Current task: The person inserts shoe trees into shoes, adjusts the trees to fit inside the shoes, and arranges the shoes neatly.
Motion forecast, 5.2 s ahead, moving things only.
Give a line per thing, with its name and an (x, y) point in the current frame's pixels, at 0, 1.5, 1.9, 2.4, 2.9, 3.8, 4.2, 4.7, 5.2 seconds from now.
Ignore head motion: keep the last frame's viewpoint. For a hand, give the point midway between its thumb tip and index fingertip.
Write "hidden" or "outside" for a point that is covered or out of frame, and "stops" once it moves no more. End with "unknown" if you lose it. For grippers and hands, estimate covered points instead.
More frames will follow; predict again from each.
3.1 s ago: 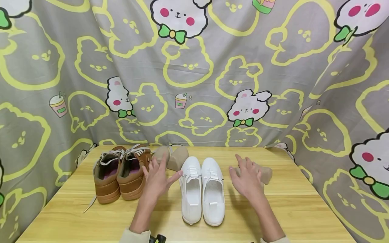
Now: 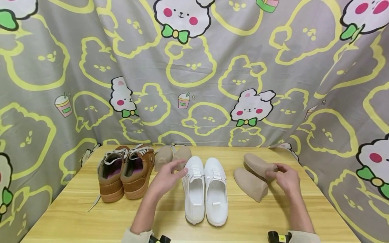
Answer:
beige shoe tree: (260, 166) (251, 160) (252, 161) (249, 161) (247, 161) (245, 162) (241, 161) (236, 162) (230, 162)
left hand: (187, 166) (197, 188) (198, 190) stops
right hand: (273, 169) (264, 163) (264, 163) (262, 164) (261, 164) (259, 163) (256, 162) (250, 162) (245, 162)

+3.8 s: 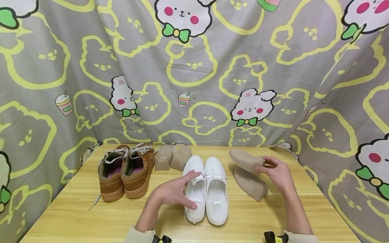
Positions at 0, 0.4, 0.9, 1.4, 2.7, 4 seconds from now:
beige shoe tree: (247, 161) (243, 161) (238, 161) (232, 162) (212, 178) (207, 186)
right hand: (259, 163) (256, 162) (250, 162) (245, 162) (227, 171) (217, 176)

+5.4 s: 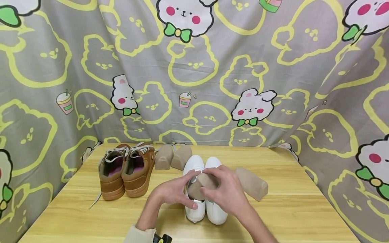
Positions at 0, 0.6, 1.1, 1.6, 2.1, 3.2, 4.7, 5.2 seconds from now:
beige shoe tree: (202, 186) (199, 186) (198, 186) (197, 189) stops
right hand: (202, 183) (197, 186) stops

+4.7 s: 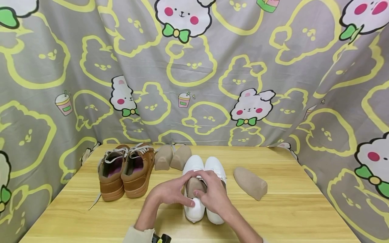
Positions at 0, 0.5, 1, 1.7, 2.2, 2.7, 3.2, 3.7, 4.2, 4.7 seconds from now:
right hand: (193, 185) (195, 186) (196, 187) (197, 185) (195, 177) (197, 180) stops

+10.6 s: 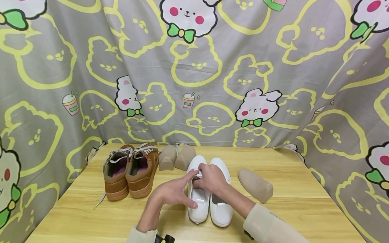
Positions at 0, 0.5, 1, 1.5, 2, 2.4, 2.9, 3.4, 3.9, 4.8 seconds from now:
right hand: (195, 179) (196, 179) (201, 179) (201, 178) (202, 179) (202, 179) (202, 179) (202, 178) (209, 173) (247, 161)

